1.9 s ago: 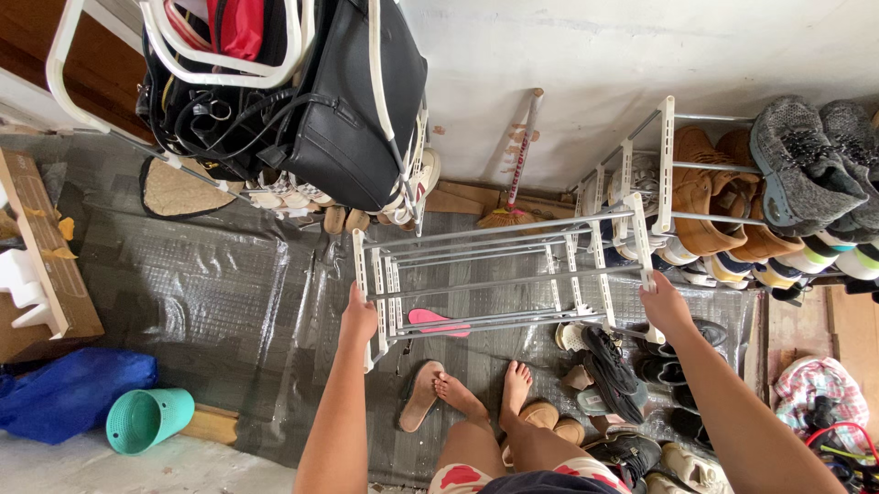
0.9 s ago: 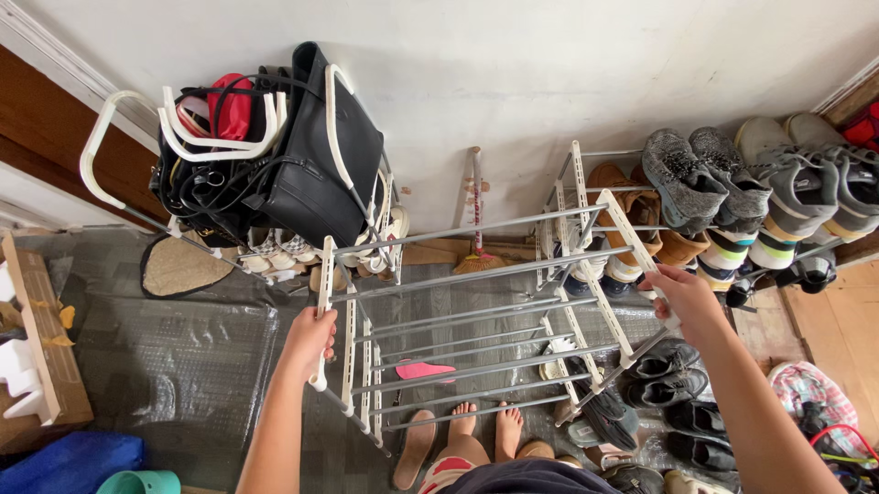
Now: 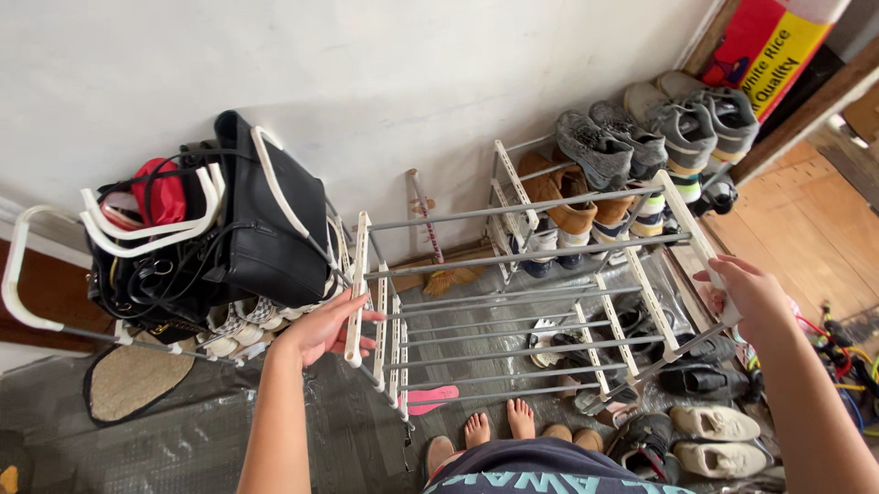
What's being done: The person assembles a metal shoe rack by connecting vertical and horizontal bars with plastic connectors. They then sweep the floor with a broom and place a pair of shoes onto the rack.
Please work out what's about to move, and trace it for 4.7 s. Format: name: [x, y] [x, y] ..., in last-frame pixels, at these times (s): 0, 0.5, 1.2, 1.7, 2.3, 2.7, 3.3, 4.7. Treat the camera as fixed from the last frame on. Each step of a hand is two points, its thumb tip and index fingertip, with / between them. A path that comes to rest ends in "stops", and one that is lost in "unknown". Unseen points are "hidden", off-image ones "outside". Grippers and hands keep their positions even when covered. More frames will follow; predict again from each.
empty metal shoe rack with white plastic connectors: [519, 302] [505, 305] [499, 298] [476, 310] [474, 318] [485, 287] [461, 319] [473, 317]
left hand: [361, 296]/[366, 294] [360, 272]/[366, 274] [338, 268]/[348, 278] [315, 308]/[328, 313] [294, 317]/[314, 319] [312, 288]/[328, 282] [305, 311]/[311, 304] [320, 302]/[324, 326]
right hand: [715, 260]/[708, 256] [688, 290]/[690, 278] [691, 268]/[684, 259] [646, 260]/[636, 259] [642, 237]/[636, 238] [672, 228]/[663, 226] [623, 264]/[616, 271] [623, 221]/[603, 231]

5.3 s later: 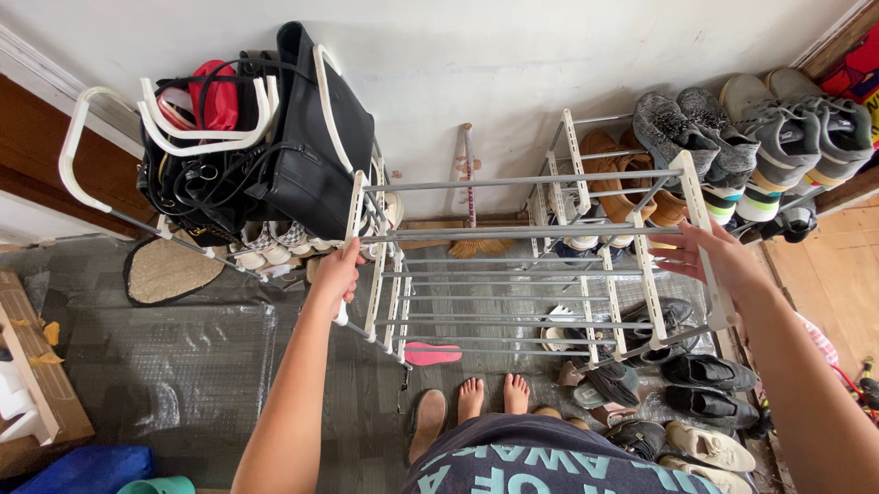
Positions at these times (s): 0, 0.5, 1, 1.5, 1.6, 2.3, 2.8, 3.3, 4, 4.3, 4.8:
empty metal shoe rack with white plastic connectors: [515, 272] [531, 267] [546, 274] [529, 276] [526, 274] [528, 258] [521, 253] [520, 243] [505, 245] [508, 252] [514, 273]
left hand: [356, 240]/[360, 264] [380, 225]/[386, 242] [420, 225]/[426, 246] [416, 261]/[416, 275] [420, 260]/[417, 272] [418, 241]/[427, 264] [422, 234]/[433, 253] [420, 229]/[430, 252] [421, 224]/[421, 252] [425, 237]/[424, 237] [433, 206]/[429, 209]
right hand: [687, 227]/[680, 211] [722, 231]/[716, 237] [723, 263]/[720, 279] [655, 284]/[682, 276] [642, 275]/[676, 259] [428, 259]/[424, 245] [432, 255]/[425, 241] [426, 252]/[427, 239] [430, 249]/[428, 235] [430, 247]/[425, 234] [443, 247]/[441, 234]

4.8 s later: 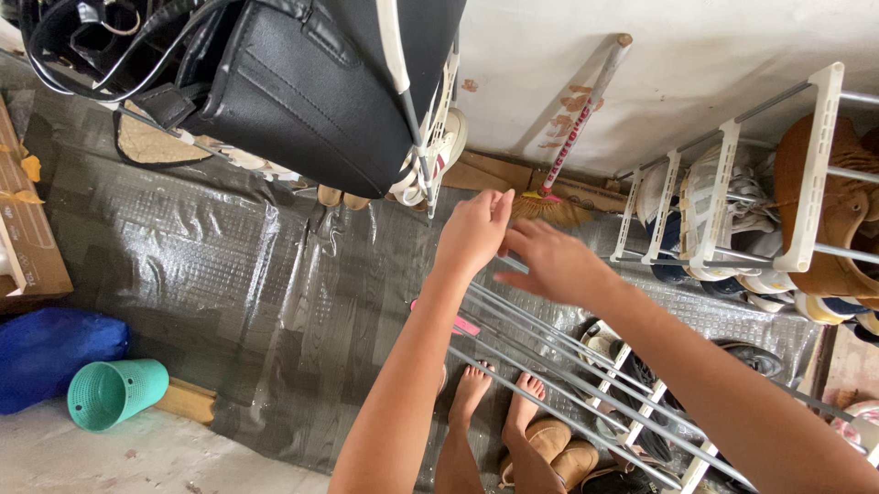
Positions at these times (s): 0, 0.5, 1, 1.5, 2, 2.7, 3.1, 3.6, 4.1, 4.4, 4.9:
empty metal shoe rack with white plastic connectors: [604, 364] [618, 357] [610, 329] [598, 327] [602, 323] [614, 322] [598, 310] [600, 310] [609, 318] [649, 344] [636, 352]
left hand: [506, 196]/[497, 193] [488, 211]/[495, 207] [483, 234]/[467, 245] [495, 225]/[477, 237] [497, 232]/[474, 249] [466, 254]/[472, 215] [464, 250]/[479, 205] [467, 253]/[481, 209] [472, 268]/[451, 206] [610, 345]/[633, 302] [812, 460]/[818, 449]
right hand: [500, 276]/[504, 250] [519, 249]/[512, 232] [486, 268]/[488, 255] [466, 270]/[468, 260] [475, 272]/[467, 264] [476, 256]/[486, 246] [477, 252]/[476, 239] [478, 259]/[479, 245] [545, 285]/[545, 266] [859, 433]/outside [809, 476]/[841, 476]

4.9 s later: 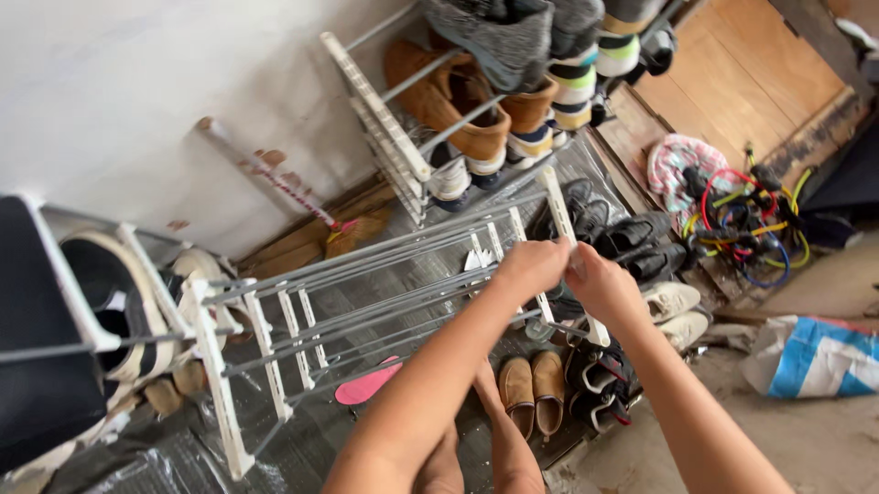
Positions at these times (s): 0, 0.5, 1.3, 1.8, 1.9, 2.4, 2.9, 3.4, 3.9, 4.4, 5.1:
empty metal shoe rack with white plastic connectors: [398, 316] [404, 294] [406, 304] [405, 308] [404, 310] [402, 309] [403, 309] [401, 312] [402, 313] [405, 319] [390, 338]
left hand: [558, 262]/[558, 250] [561, 264]/[556, 252] [537, 202]/[534, 195] [529, 206]/[532, 191] [531, 206]/[534, 191] [531, 205]/[526, 196] [525, 199]/[524, 197] [515, 206]/[523, 195] [522, 204]/[519, 198] [519, 205]/[509, 189] [146, 446]/[154, 426]
right hand: [563, 274]/[580, 253] [569, 271]/[583, 259] [553, 214]/[557, 176] [547, 213]/[553, 176] [547, 210]/[555, 174] [544, 206]/[555, 175] [543, 205]/[552, 173] [540, 205]/[549, 173] [538, 205]/[545, 176] [530, 208]/[543, 171] [335, 428]/[323, 423]

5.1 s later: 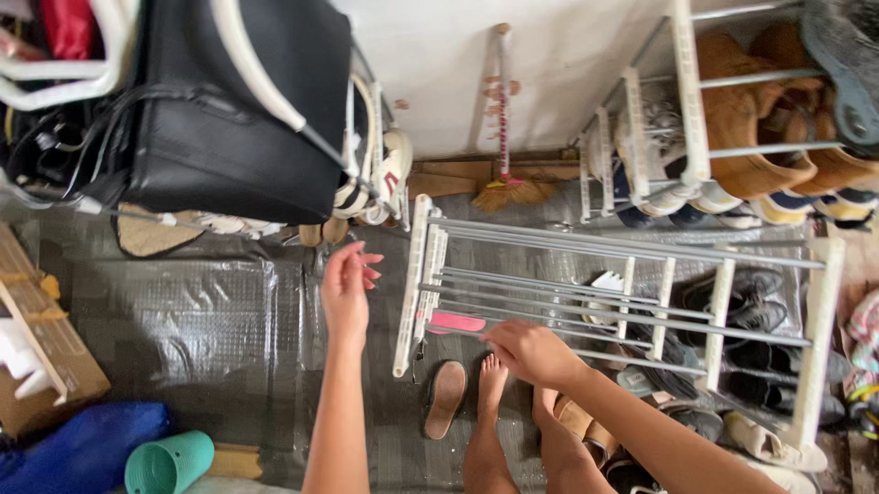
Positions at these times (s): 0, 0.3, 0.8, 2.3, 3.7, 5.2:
empty metal shoe rack with white plastic connectors: [591, 309] [568, 289] [569, 282] [592, 276] [588, 295] [608, 262]
left hand: [355, 259]/[365, 248] [421, 272]/[418, 261] [436, 244]/[440, 253] [453, 242]/[461, 216] [422, 302]/[421, 284] [420, 262]/[413, 240]
right hand: [494, 348]/[485, 337] [444, 290]/[438, 269] [455, 285]/[452, 277] [466, 246]/[455, 231] [457, 308]/[453, 295] [464, 282]/[453, 258]

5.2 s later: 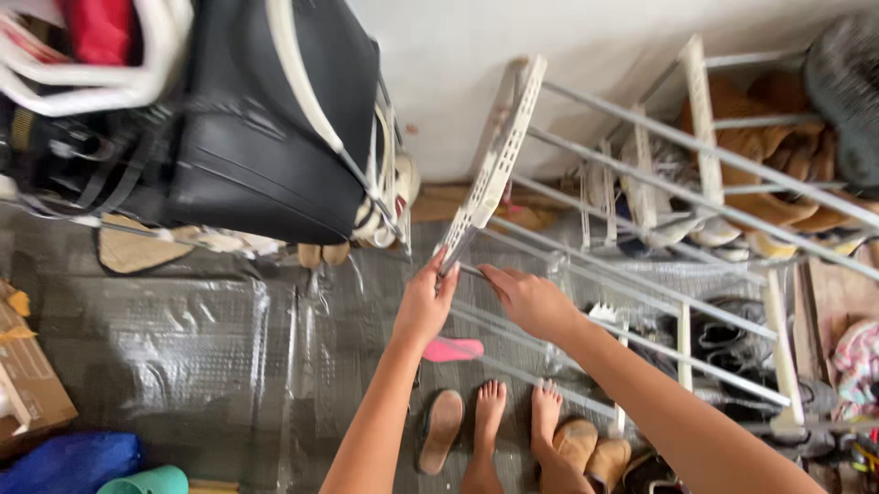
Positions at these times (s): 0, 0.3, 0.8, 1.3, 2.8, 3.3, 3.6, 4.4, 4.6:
empty metal shoe rack with white plastic connectors: [632, 274] [655, 286] outside hidden outside outside outside [777, 474] [701, 341]
left hand: [455, 269]/[446, 249] [450, 279]/[436, 249] [471, 289]/[496, 252] [804, 372]/[756, 285] [527, 284]/[500, 336] [489, 198]/[459, 261] outside outside outside/[873, 400]
right hand: [496, 289]/[485, 267] [503, 326]/[479, 285] [607, 397]/[586, 320] unknown

